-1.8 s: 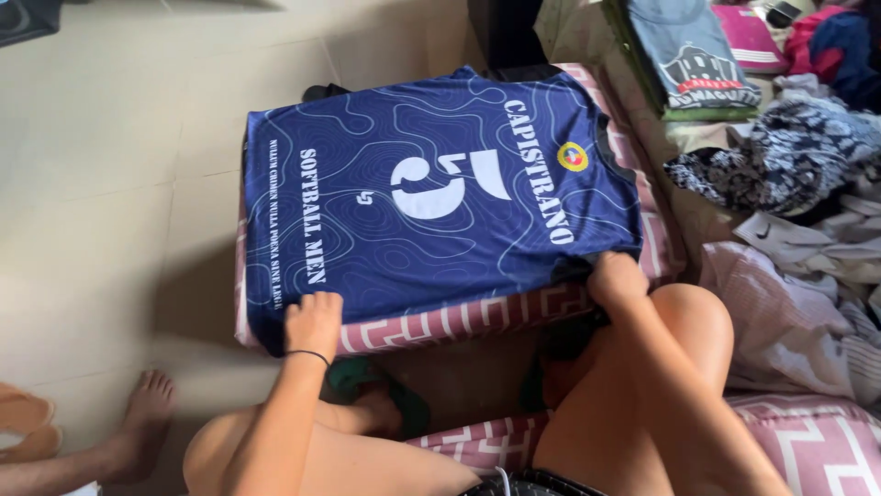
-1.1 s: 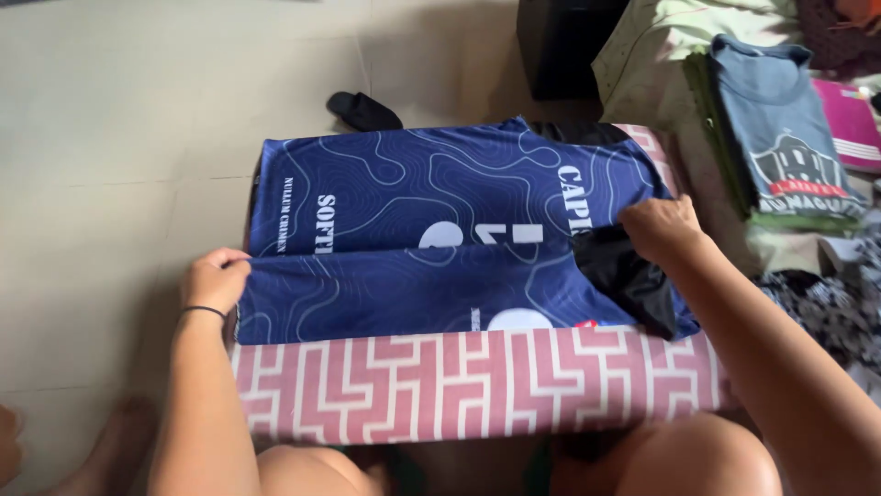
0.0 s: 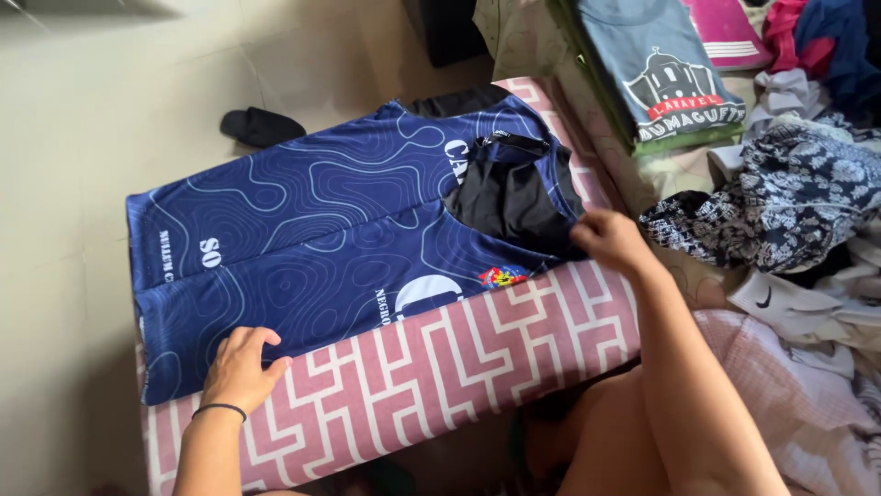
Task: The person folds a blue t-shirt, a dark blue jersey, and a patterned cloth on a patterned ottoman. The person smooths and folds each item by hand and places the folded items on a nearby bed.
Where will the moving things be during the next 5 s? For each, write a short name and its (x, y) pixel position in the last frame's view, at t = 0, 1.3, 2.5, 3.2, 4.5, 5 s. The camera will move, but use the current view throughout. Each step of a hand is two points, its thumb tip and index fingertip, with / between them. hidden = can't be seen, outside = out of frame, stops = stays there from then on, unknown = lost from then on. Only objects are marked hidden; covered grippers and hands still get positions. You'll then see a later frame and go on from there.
navy blue softball jersey: (369, 242) (386, 299) (380, 304) (376, 314) (368, 343) (364, 352)
left hand: (285, 363)/(274, 341) (373, 332)/(370, 328) (423, 311)/(422, 294) (396, 257)/(392, 247) (128, 396)/(111, 388) (404, 334)/(402, 318)
right hand: (573, 231)/(582, 220) (583, 250)/(587, 236) (601, 302)/(605, 297) (568, 252)/(575, 243) (577, 246)/(567, 236) (544, 293)/(575, 289)

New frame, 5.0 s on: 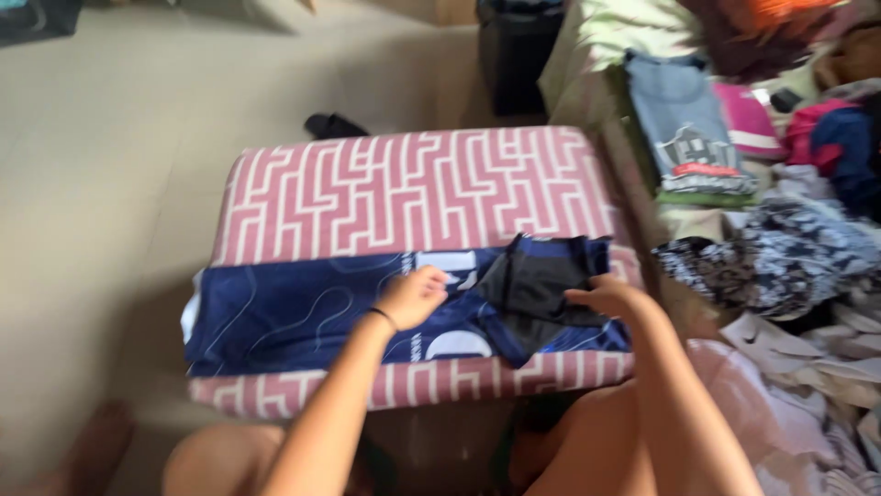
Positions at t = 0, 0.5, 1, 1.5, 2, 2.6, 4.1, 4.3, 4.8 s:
navy blue softball jersey: (402, 309) (429, 302) (443, 294) (418, 302) (413, 310) (368, 313) (480, 308) (486, 304) (538, 277)
left hand: (443, 293)/(443, 281) (473, 274)/(470, 267) (479, 322)/(465, 292) (286, 313)/(265, 301) (244, 336)/(218, 345) (185, 292)/(174, 276) (390, 300)/(384, 308) (407, 301)/(410, 295) (581, 358)/(572, 349)
right hand: (566, 298)/(593, 303) (577, 264)/(582, 265) (591, 301)/(599, 281) (504, 308)/(504, 293) (473, 335)/(468, 305) (466, 303)/(460, 289) (530, 302)/(540, 280) (520, 311)/(533, 296) (537, 257)/(506, 278)

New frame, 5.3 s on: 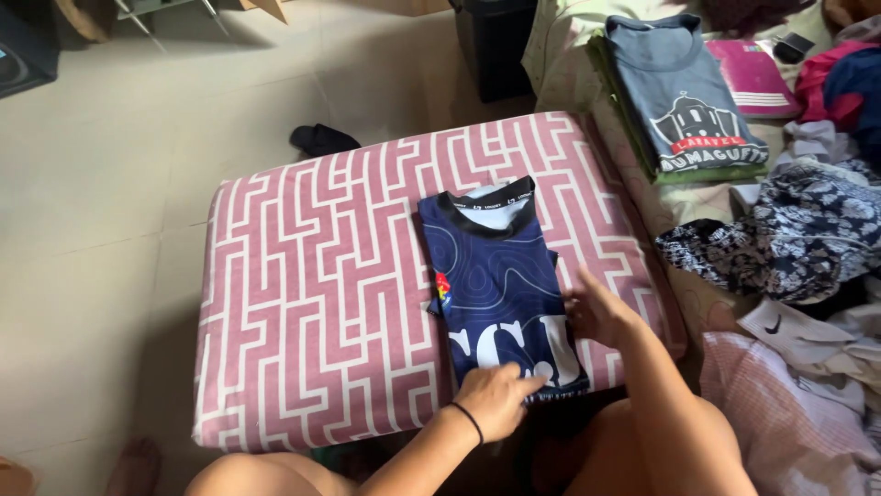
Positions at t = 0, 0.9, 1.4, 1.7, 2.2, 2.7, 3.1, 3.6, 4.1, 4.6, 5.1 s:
navy blue softball jersey: (501, 296) (542, 324) (772, 71) (709, 74) (697, 77) (684, 87) stops
floral shorts with lace trim: (782, 237) (782, 237) (782, 237) (782, 237) (782, 237) (803, 233) (530, 243) (384, 313) (381, 318) (360, 277) (378, 272)
left hand: (523, 401)/(543, 379) (478, 288)/(484, 285) (660, 26)/(664, 30) (650, 69)/(649, 85) (676, 171)/(646, 159) (605, 288)/(601, 273) (508, 294)/(517, 276) (305, 258)/(297, 241) (406, 410)/(376, 377) (269, 276)/(260, 260) (352, 316)/(350, 314)
right hand: (581, 269)/(559, 300) (581, 323)/(592, 319) (819, 96)/(798, 94) (759, 84)/(755, 102) (745, 144)/(786, 113) (833, 205)/(837, 196) (557, 262)/(556, 234) (477, 193)/(492, 148) (469, 340)/(457, 303) (468, 229)/(469, 203) (407, 359)/(415, 292)

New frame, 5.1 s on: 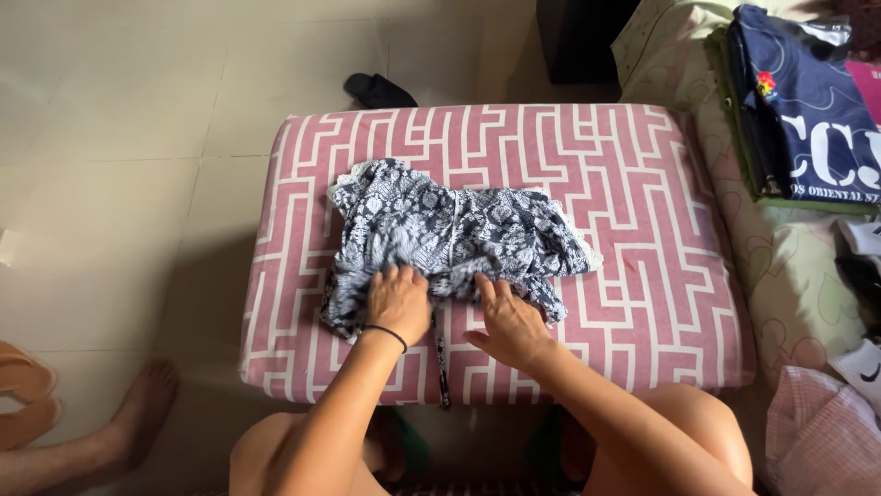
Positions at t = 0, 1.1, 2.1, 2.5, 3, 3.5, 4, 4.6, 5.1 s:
floral shorts with lace trim: (447, 245) (449, 311) (500, 306) (444, 319) (530, 358) (526, 269) (592, 279) (351, 157) (414, 234)
left hand: (416, 285)/(413, 283) (365, 255)/(386, 244) (417, 274)/(438, 262) (360, 347)/(402, 316) (352, 400)/(359, 336) (343, 269)/(320, 260) (360, 216)/(331, 154) (125, 118)/(94, 133) (496, 309)/(494, 309)
right hand: (467, 338)/(484, 272) (515, 290)/(515, 267) (540, 291)/(523, 261) (560, 329)/(524, 306) (759, 434)/(709, 424) (878, 356)/outside (878, 305)/outside (572, 63)/(547, 22) (525, 130)/(517, 135)

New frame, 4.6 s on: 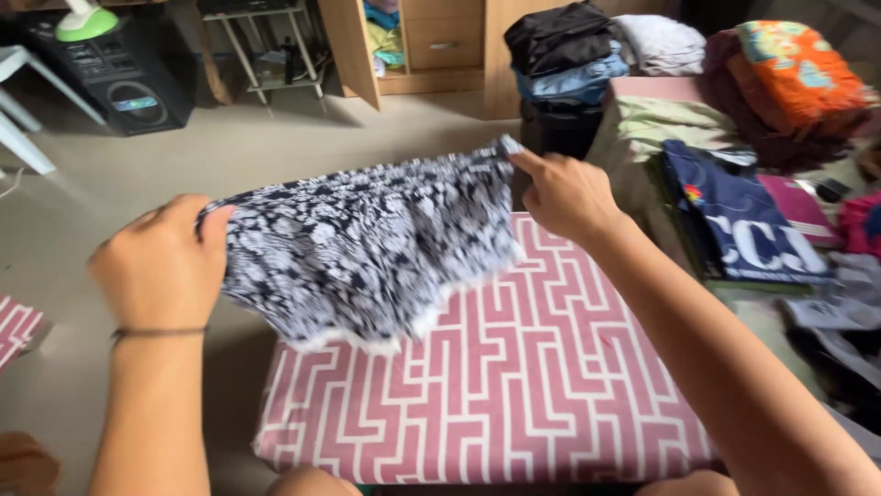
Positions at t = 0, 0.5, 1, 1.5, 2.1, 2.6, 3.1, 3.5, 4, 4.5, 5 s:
floral shorts with lace trim: (372, 248) (417, 310) (479, 316) (482, 326) (486, 366) (477, 314) (478, 321) (480, 296) (474, 348) (452, 349) (462, 333)
left hand: (232, 212)/(210, 220) (487, 384)/(485, 385) (583, 408)/(575, 416) (404, 446)/(410, 433) (391, 489)/(394, 471) (418, 247)/(413, 253) (453, 247)/(451, 233) (404, 233)/(409, 230) (296, 312)/(290, 303) (363, 258)/(357, 245) (440, 405)/(450, 367)
right hand: (534, 187)/(516, 161) (511, 234)/(506, 238) (580, 314)/(587, 290) (569, 413)/(549, 401) (604, 488)/(581, 468) (559, 308)/(560, 301) (546, 305)/(546, 296) (567, 289)/(567, 294) (644, 354)/(630, 321) (553, 287)/(562, 270) (534, 406)/(564, 397)

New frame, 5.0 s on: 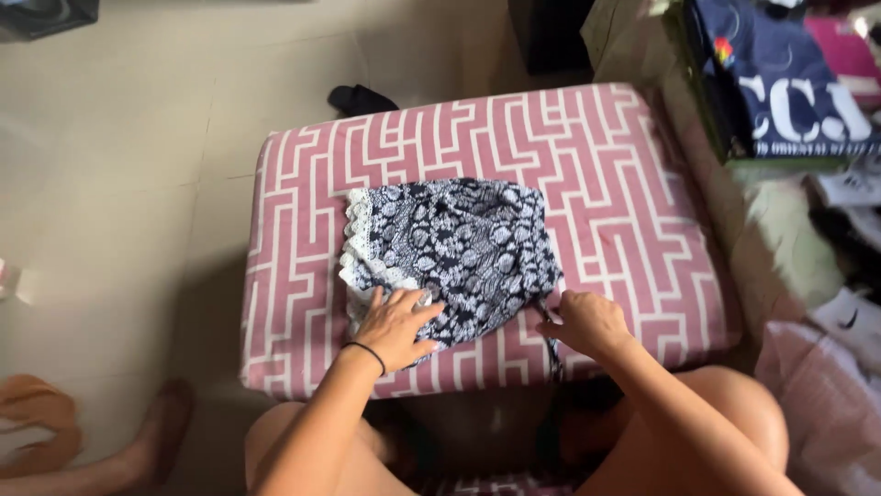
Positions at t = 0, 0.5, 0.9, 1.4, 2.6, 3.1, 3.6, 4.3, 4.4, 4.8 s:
floral shorts with lace trim: (452, 265) (456, 271) (446, 281) (451, 274) (368, 289) (400, 282) (431, 291) outside outside (821, 35)
left hand: (435, 346)/(442, 304) (397, 346)/(375, 347) (552, 354)/(534, 300) (427, 248)/(425, 226) (374, 265)/(352, 261) (402, 274)/(361, 278) (436, 304)/(435, 283) (826, 62)/(816, 46) outside (750, 95)/(720, 78)
right hand: (537, 332)/(568, 318) (551, 325)/(559, 309) (547, 295)/(552, 293) (532, 275)/(573, 257) (372, 346)/(368, 301) (455, 323)/(467, 324) (485, 327)/(471, 319) outside outside (825, 109)/(821, 115)

